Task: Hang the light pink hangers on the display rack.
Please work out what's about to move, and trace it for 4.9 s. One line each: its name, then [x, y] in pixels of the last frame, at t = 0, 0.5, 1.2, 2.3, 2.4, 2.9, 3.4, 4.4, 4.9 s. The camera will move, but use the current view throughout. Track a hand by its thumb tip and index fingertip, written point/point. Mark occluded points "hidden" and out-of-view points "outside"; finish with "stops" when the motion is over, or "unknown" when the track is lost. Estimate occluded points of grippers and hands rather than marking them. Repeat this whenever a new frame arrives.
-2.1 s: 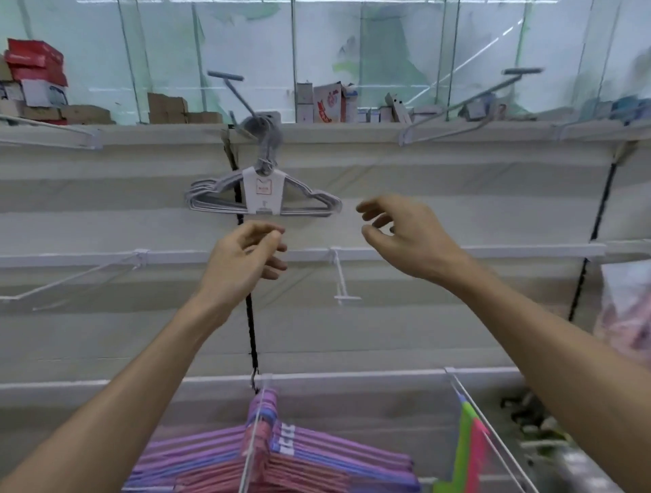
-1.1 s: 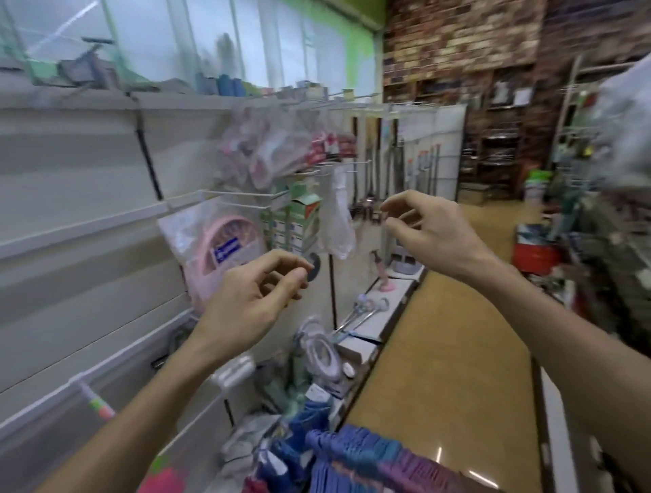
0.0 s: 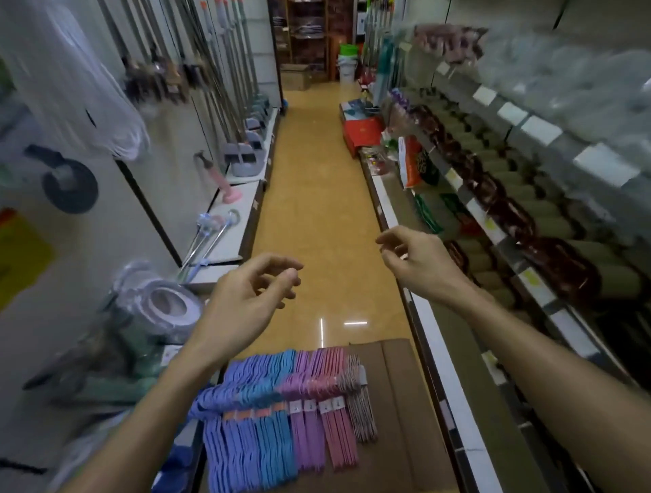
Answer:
light pink hanger bundle: [358, 398] [358, 398] [358, 398] [374, 394] [373, 391] [362, 393] [351, 396] [305, 187] outside
left hand: [290, 271]/[301, 267] [319, 379]/[323, 374] [347, 393]/[345, 380] [348, 386]/[344, 375] [347, 385]/[341, 376] [331, 379]/[332, 378] [316, 381]/[316, 386] [218, 167]/[212, 172] outside
right hand: [384, 247]/[377, 238] [373, 365]/[371, 356] [365, 408]/[373, 395] [370, 387]/[374, 385] [372, 384]/[373, 383] [370, 386]/[368, 396] [351, 415]/[352, 396] [319, 202]/[315, 197] outside

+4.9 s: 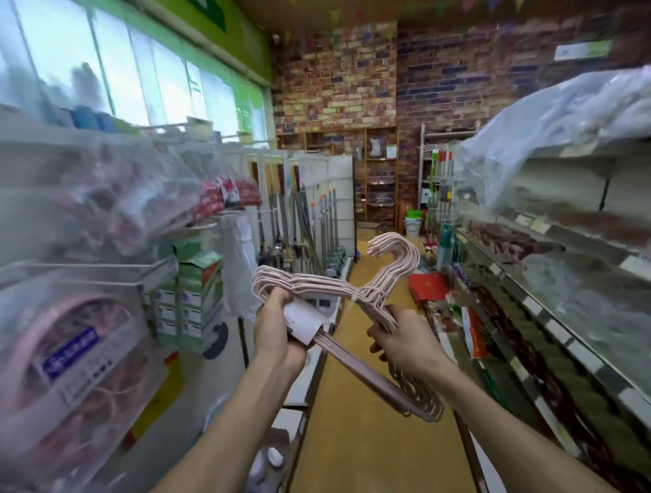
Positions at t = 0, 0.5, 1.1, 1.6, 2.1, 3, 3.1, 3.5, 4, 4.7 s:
light pink hanger bundle: [358, 313] [273, 325] hidden hidden hidden hidden hidden hidden hidden hidden
left hand: [301, 293]/[294, 300] [149, 318]/[141, 329] unknown
right hand: [375, 328]/[372, 328] [305, 335]/[298, 334] unknown

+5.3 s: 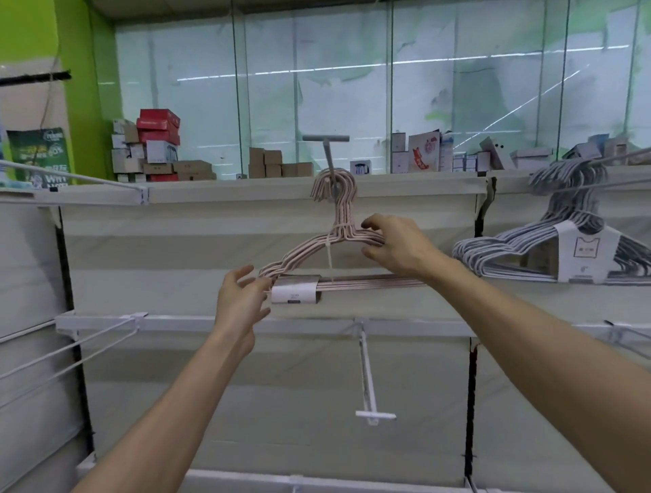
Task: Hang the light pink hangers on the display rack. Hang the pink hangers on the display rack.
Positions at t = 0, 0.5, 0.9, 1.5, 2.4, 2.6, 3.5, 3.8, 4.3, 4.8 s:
left hand: [269, 280]/[255, 266] [350, 278]/[358, 268] outside unknown
right hand: [365, 249]/[364, 226] [462, 310]/[457, 295] outside unknown

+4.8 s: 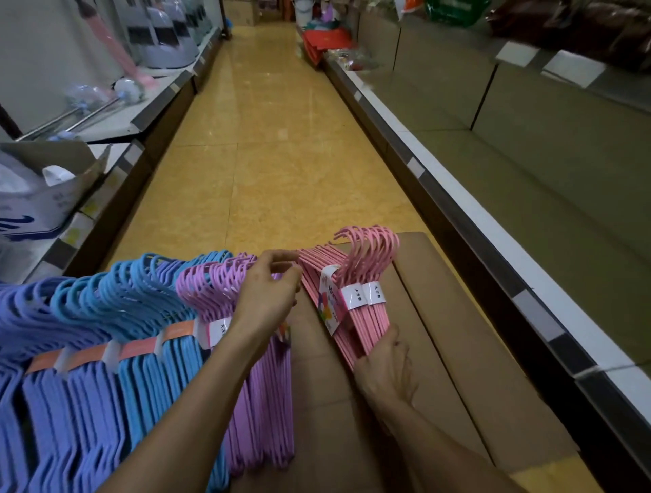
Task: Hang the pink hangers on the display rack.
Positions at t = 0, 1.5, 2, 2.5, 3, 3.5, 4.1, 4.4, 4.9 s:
pink hanger bundle: [356, 303] [370, 212] hidden hidden hidden hidden hidden hidden hidden
left hand: [295, 262]/[300, 252] [262, 215]/[253, 210] unknown
right hand: [361, 356]/[394, 326] [422, 282]/[411, 256] unknown

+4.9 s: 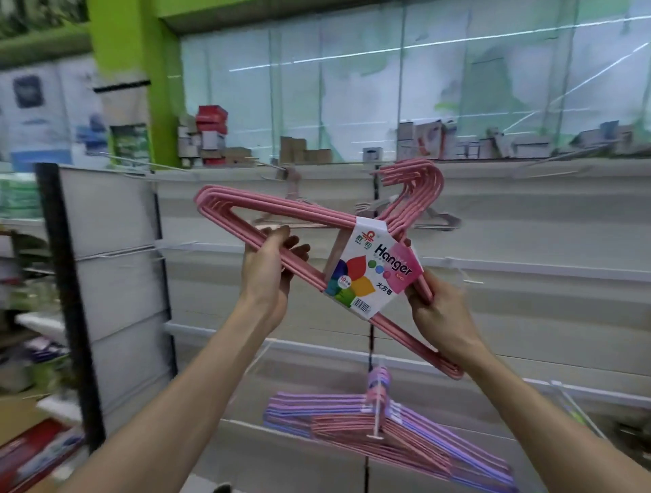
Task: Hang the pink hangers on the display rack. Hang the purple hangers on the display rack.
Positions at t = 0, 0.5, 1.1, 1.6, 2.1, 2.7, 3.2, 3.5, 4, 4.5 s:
pink hanger bundle: [364, 264] [197, 232] [147, 207] [161, 206] [170, 200] [183, 206] [188, 211] [187, 212] stops
left hand: [289, 230]/[287, 228] [110, 211]/[111, 214] [74, 186]/[74, 190] [103, 209]/[105, 206] [126, 209]/[130, 206] [146, 217]/[151, 215] [158, 220]/[158, 218] [157, 219]/[159, 219] [146, 217]/[156, 218] [192, 213]/[197, 213]
right hand: [411, 288]/[401, 285] [250, 248]/[238, 242] [188, 220]/[178, 218] [196, 211]/[186, 206] [199, 200]/[192, 198] [209, 205]/[202, 203] [213, 210]/[205, 206] [209, 213]/[206, 205] [192, 216]/[200, 205] [240, 227]/[247, 222]

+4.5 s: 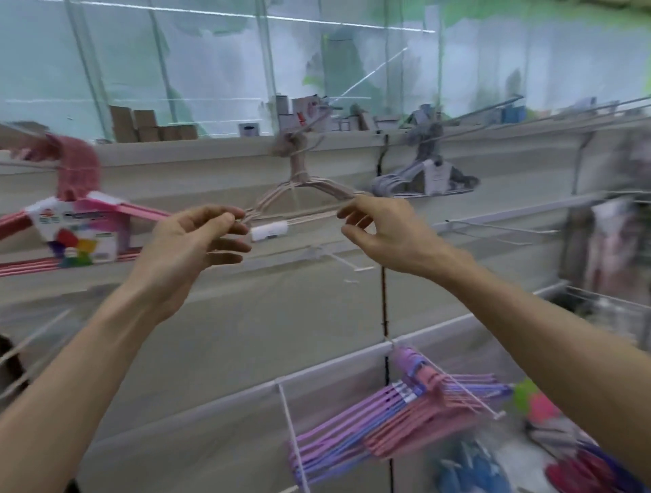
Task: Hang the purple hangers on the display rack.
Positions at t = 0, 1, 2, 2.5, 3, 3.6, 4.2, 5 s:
left hand: [227, 219]/[242, 217] outside outside outside outside outside outside outside
right hand: [344, 225]/[339, 216] outside outside outside outside outside outside outside

